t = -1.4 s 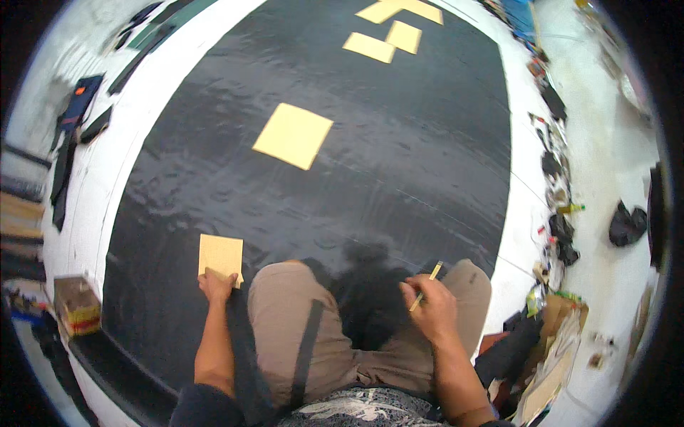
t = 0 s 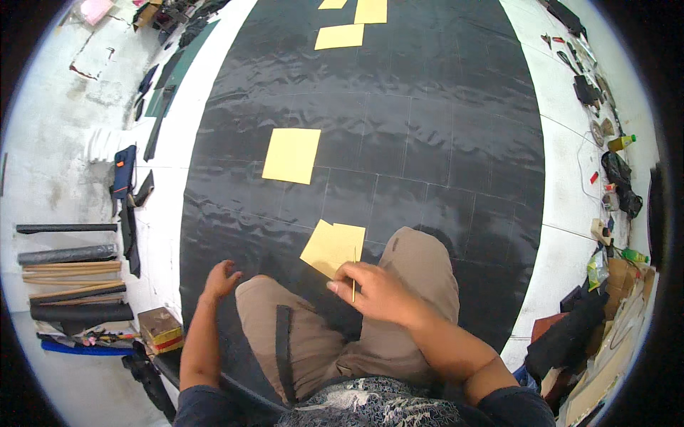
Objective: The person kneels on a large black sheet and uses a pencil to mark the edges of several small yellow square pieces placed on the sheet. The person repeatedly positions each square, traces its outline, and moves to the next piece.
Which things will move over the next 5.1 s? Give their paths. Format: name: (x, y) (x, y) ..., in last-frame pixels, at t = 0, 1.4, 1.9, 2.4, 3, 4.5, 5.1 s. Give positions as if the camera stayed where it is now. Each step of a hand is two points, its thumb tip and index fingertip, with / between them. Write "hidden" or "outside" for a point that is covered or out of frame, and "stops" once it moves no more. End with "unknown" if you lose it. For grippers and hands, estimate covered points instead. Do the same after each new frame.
medium yellow square template: (329, 249) (339, 244) (341, 238) (344, 233) (320, 241) (240, 233) (199, 223)
small yellow rectangular template: (351, 237) (344, 218) (347, 210) (312, 214) (312, 214) (312, 214) hidden
yellow pencil: (354, 278) hidden (361, 249) (325, 247) (312, 253) hidden (194, 245)
left hand: (241, 273)/(232, 263) (229, 180)/(221, 169) (234, 177)/(228, 165) (238, 177)/(229, 165) (241, 173)/(233, 161) (185, 153)/(184, 143) (192, 143)/(191, 134)
right hand: (332, 287)/(342, 282) (344, 251)/(345, 241) (343, 252)/(352, 243) (311, 233)/(336, 240) (299, 252)/(304, 251) (237, 250)/(238, 257) (191, 233)/(189, 241)

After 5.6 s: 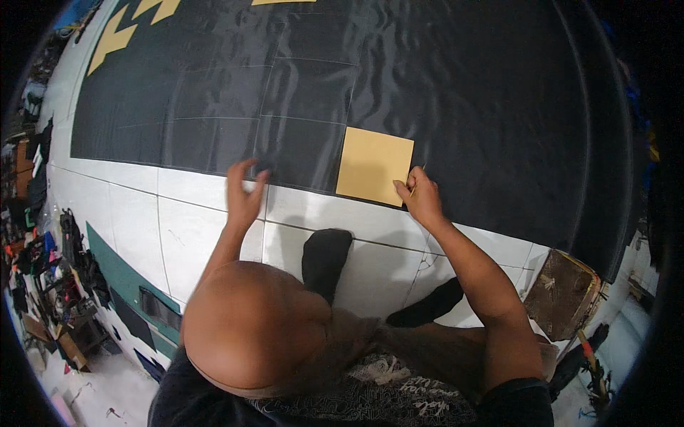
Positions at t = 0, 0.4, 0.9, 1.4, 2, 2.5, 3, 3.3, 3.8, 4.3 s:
yellow pencil: (423, 174) (419, 167) (423, 177) (426, 181) (426, 182) (426, 183) (423, 181) (406, 164) (374, 133) (373, 135)
left hand: (264, 177)/(254, 164) (336, 177)/(344, 146) (338, 180)/(342, 147) (339, 180)/(345, 146) (339, 182)/(344, 147) (338, 183)/(344, 148) (346, 183)/(367, 161) (360, 192)/(380, 161) (362, 187)/(378, 159) (363, 184)/(378, 162)
right hand: (396, 183)/(413, 185) (390, 181)/(406, 179) (398, 188)/(406, 169) (400, 189)/(409, 169) (400, 190)/(408, 170) (400, 191)/(408, 170) (399, 189)/(407, 170) (424, 173)/(426, 162) (364, 128)/(364, 123) (364, 132)/(364, 127)

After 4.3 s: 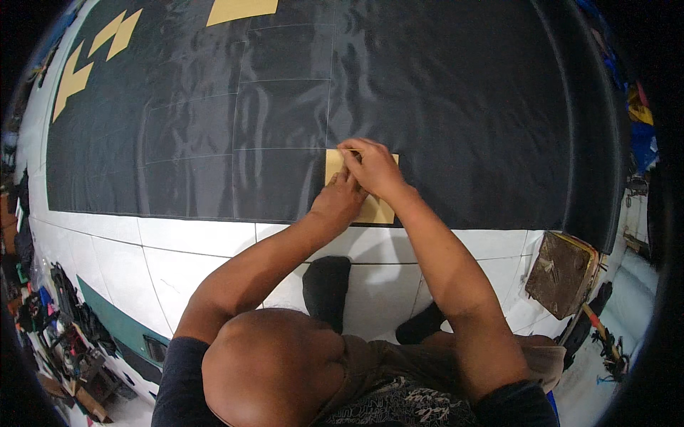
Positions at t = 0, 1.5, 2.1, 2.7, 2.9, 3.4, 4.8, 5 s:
medium yellow square template: (361, 187) (361, 187) (361, 187) (366, 149) (371, 118) (362, 116) stops
yellow pencil: (354, 152) (354, 229) (384, 227) (397, 172) (400, 144) (395, 142) (415, 141) (413, 142)
left hand: (350, 203)/(363, 178) (351, 195)/(387, 173) (350, 199)/(386, 173) (364, 169)/(370, 132) (340, 122)/(337, 90) (330, 134)/(329, 99) stops
right hand: (345, 150)/(344, 144) (343, 231)/(341, 225) (375, 228)/(374, 220) (388, 178)/(388, 161) (390, 148)/(391, 131) (383, 146)/(383, 130) (398, 144)/(403, 130) (397, 144)/(401, 131)

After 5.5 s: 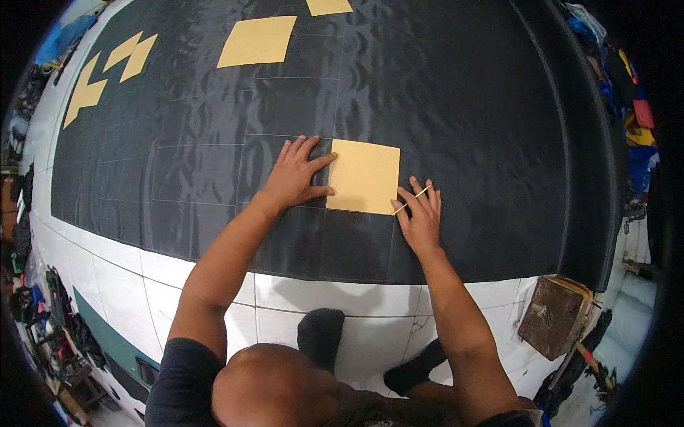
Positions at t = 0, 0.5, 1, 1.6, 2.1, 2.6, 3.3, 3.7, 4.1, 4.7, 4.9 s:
medium yellow square template: (363, 176) (363, 176) (364, 178) (364, 178) (364, 178) (364, 178) (364, 178) (362, 177) (373, 165) (370, 121) (369, 120)
yellow pencil: (411, 200) (411, 199) (414, 196) (353, 140) (406, 146) (417, 150) (467, 174) (500, 193) (394, 175) (406, 133) (406, 132)
left hand: (331, 193)/(333, 155) (330, 192)/(333, 154) (347, 197)/(357, 173) (352, 192)/(359, 170) (352, 194)/(377, 162) (352, 188)/(383, 165) (350, 196)/(381, 167) (352, 223)/(366, 178) (375, 202)/(370, 170) (386, 160)/(367, 139) (385, 154)/(366, 137)
right hand: (396, 204)/(401, 190) (396, 203)/(400, 190) (406, 195)/(409, 182) (346, 137)/(345, 139) (395, 144)/(393, 143) (408, 148)/(405, 146) (437, 204)/(435, 200) (499, 208)/(494, 203) (398, 195)/(391, 180) (398, 144)/(388, 130) (397, 143)/(387, 130)

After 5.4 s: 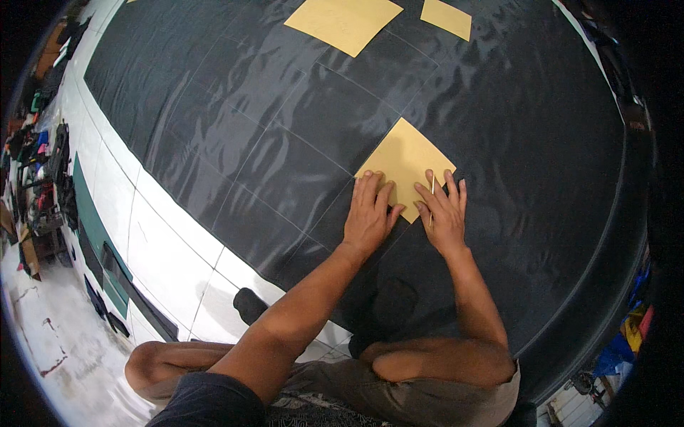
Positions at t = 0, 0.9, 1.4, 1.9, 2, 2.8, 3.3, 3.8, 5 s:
yellow pencil: (432, 200) (444, 197) (444, 198) (443, 197) (443, 198) (459, 167) (416, 128) (453, 162) hidden
left hand: (400, 208)/(390, 182) (397, 209)/(387, 180) (396, 211)/(386, 181) (397, 211)/(386, 181) (396, 210)/(385, 181) (398, 205)/(406, 163) (399, 206)/(413, 145) (398, 207)/(423, 149) (394, 206)/(434, 158)
right hand: (418, 205)/(417, 186) (425, 202)/(433, 183) (424, 203)/(433, 185) (425, 204)/(433, 184) (425, 204)/(432, 184) (452, 162)/(452, 149) (412, 123)/(409, 118) (445, 158)/(443, 153) (415, 232)/(417, 226)

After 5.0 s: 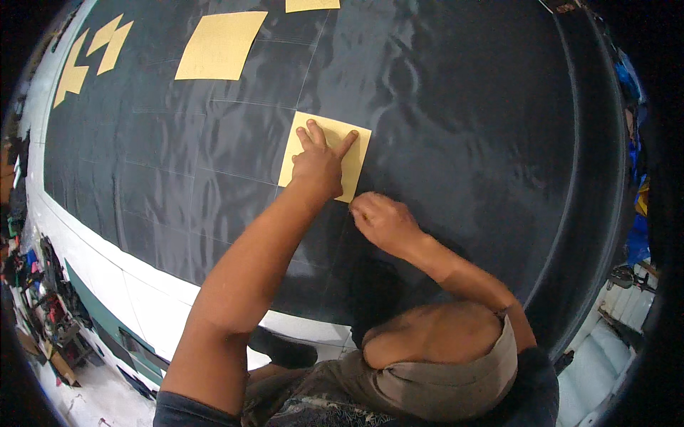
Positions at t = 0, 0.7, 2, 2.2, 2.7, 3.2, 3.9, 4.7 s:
medium yellow square template: (325, 156) (349, 87) stops
yellow pencil: hidden (393, 114) (395, 113) (396, 113) (396, 115) (396, 114) (411, 58) (335, 45)
left hand: (335, 192)/(352, 130) (361, 126)/(356, 102) (357, 127)/(348, 103) (357, 127)/(348, 105) (360, 128)/(350, 104) (359, 128)/(349, 103) (358, 127)/(351, 89) (357, 127)/(350, 87)
right hand: (359, 209)/(359, 203) (378, 123)/(377, 110) (379, 119)/(379, 107) (379, 120)/(379, 107) (379, 120)/(380, 108) (379, 120)/(380, 109) (403, 53)/(395, 56) (328, 43)/(326, 45)

